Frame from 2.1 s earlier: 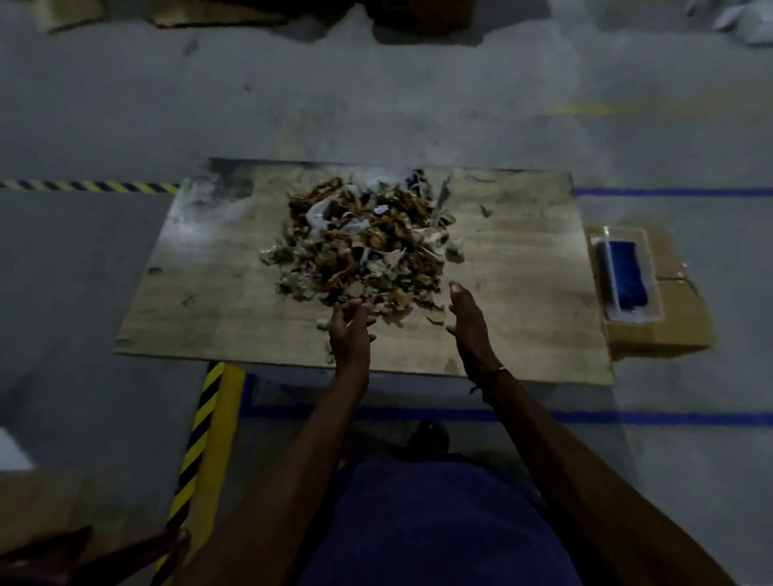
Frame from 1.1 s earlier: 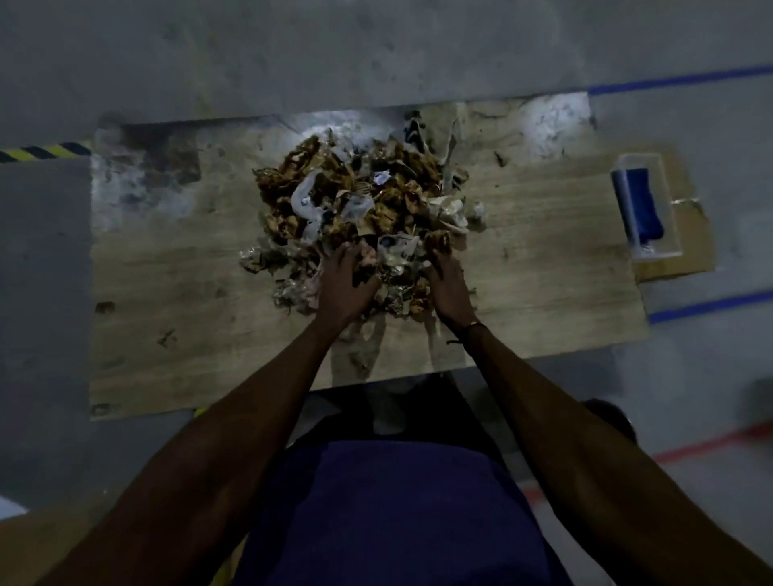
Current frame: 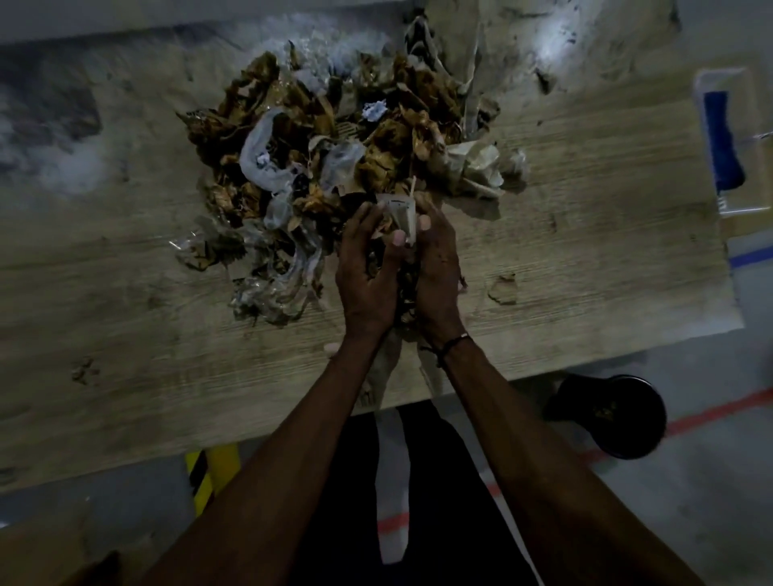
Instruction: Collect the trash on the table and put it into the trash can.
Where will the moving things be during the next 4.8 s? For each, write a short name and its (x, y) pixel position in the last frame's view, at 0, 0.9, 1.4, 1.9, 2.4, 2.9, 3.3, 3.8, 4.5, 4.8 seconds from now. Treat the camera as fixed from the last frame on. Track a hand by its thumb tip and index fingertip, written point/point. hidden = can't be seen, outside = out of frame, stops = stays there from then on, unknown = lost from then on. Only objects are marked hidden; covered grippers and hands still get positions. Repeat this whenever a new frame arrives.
bunch of cardboard and paper scraps: (402, 236) (412, 197) (487, 108) outside outside outside outside outside (763, 472) (662, 432)
left hand: (397, 232)/(381, 208) (389, 189)/(385, 158) (484, 95)/(454, 68) outside outside outside outside outside outside (685, 436)/(677, 429)
right hand: (419, 217)/(417, 195) (414, 187)/(423, 161) (508, 107)/(521, 34) outside outside outside outside outside outside (685, 440)/(678, 436)

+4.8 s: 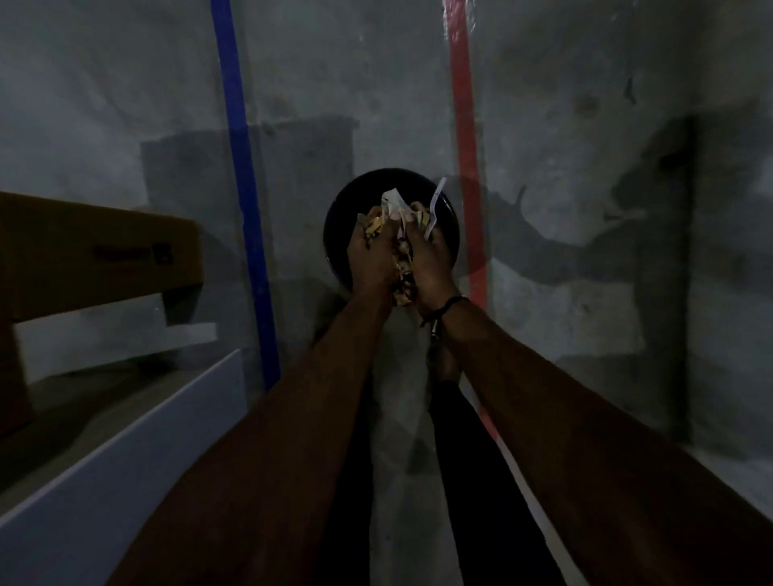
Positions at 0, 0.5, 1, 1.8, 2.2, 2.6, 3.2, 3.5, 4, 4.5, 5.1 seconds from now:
left hand: (396, 221)/(390, 216) (388, 212)/(375, 213) (381, 234)/(373, 225) unknown
right hand: (403, 222)/(407, 212) (425, 213)/(405, 224) (446, 204)/(423, 211) unknown

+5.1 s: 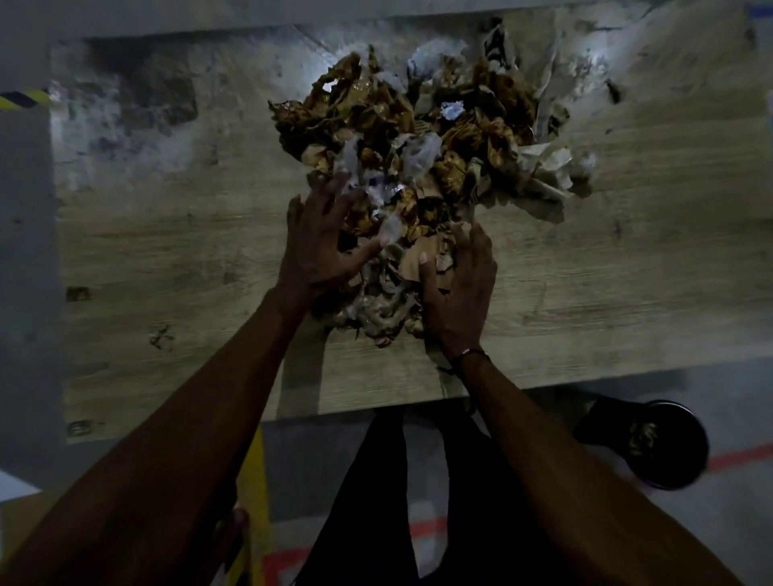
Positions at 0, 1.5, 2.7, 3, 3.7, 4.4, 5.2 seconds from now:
bunch of clear plastic and cardboard scraps: (386, 260) (426, 245) outside outside hidden outside outside
left hand: (382, 237)/(358, 183) (428, 239)/(413, 227) outside outside outside outside outside
right hand: (427, 256)/(458, 227) (435, 242)/(422, 226) outside outside outside outside outside

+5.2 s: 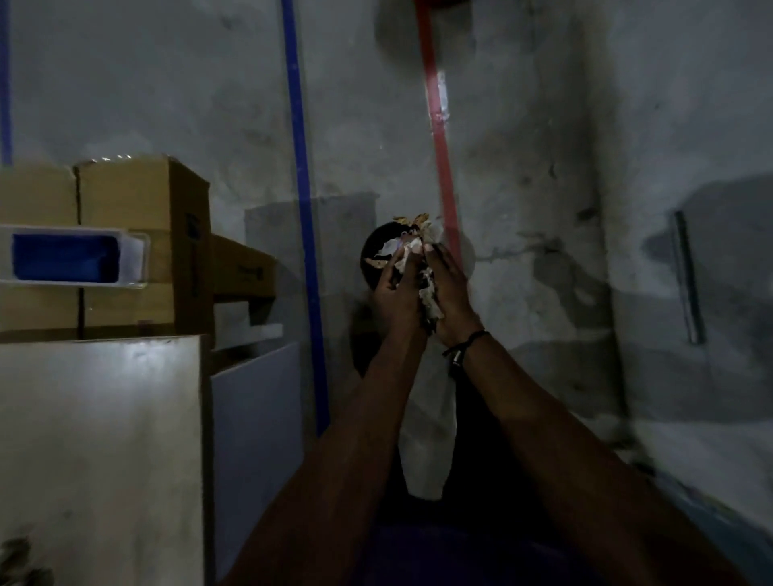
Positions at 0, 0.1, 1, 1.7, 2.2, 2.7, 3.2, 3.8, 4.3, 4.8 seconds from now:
left hand: (418, 259)/(411, 248) (413, 255)/(407, 249) (393, 245)/(403, 252) (382, 253)/(381, 252) (303, 346)/(296, 329) outside outside outside outside outside
right hand: (414, 247)/(419, 246) (415, 248)/(413, 245) (416, 243)/(403, 250) (417, 237)/(410, 236) (373, 285)/(354, 278) (143, 540)/(123, 501) outside outside outside outside

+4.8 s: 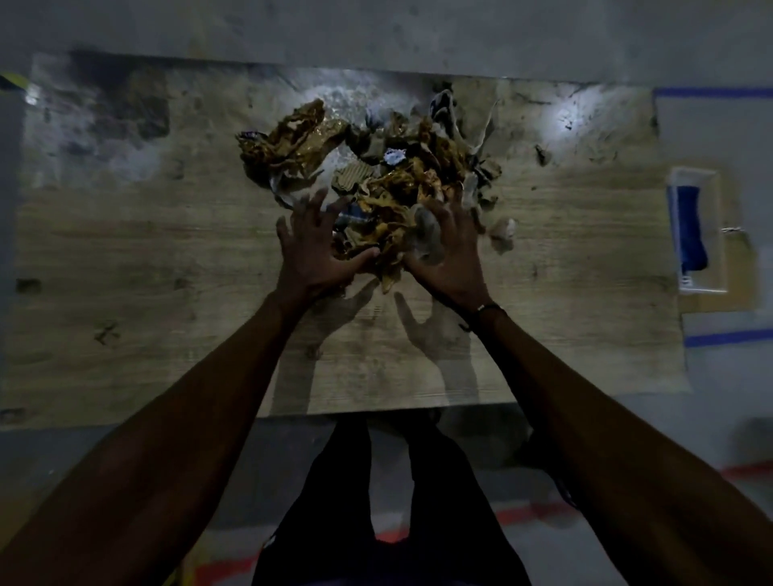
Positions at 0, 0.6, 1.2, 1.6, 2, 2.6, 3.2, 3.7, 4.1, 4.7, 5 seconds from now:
bunch of brown tape and blue-white wrapper scraps: (380, 230) (377, 255) (379, 242) (385, 235) (421, 185) (578, 66) outside outside outside outside outside
left hand: (377, 250)/(343, 197) (352, 256)/(324, 215) (375, 239)/(370, 215) (381, 241)/(381, 232) (420, 198)/(408, 184) (589, 106)/(559, 62) (744, 23)/outside outside outside outside outside
right hand: (401, 250)/(430, 202) (433, 245)/(461, 210) (383, 240)/(393, 225) (394, 246)/(392, 231) (436, 201)/(431, 179) (613, 101)/(591, 66) (759, 45)/outside outside outside outside outside

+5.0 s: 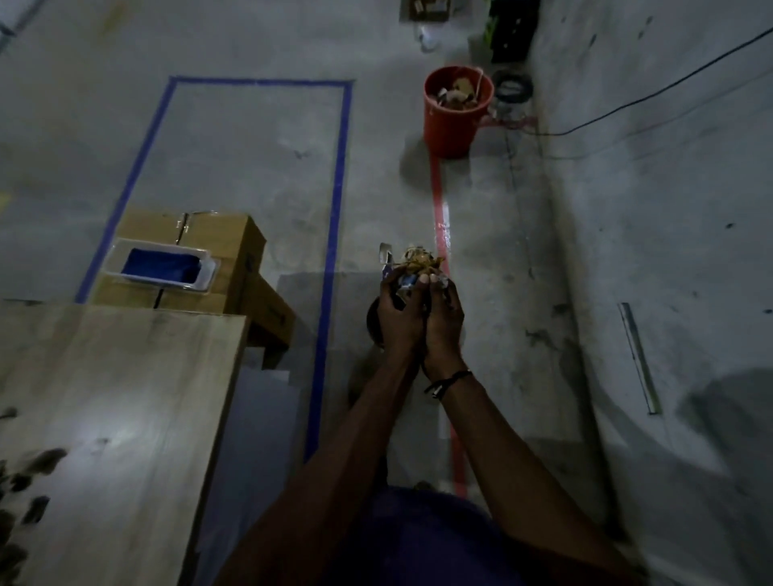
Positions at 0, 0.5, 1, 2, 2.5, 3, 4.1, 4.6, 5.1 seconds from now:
bunch of brown tape and blue-white wrapper scraps: (414, 272) (404, 293) (395, 303) (400, 323) stops
left hand: (425, 279)/(410, 270) (406, 288)/(396, 284) (393, 300)/(389, 298) (390, 301)/(386, 298) (330, 290)/(321, 289) (115, 505)/(98, 509) outside outside outside
right hand: (430, 281)/(426, 272) (411, 291)/(412, 288) (397, 297)/(394, 298) (403, 290)/(401, 285) (362, 277)/(354, 269) (140, 429)/(123, 408) outside/(12, 551) (61, 572)/(14, 525) outside

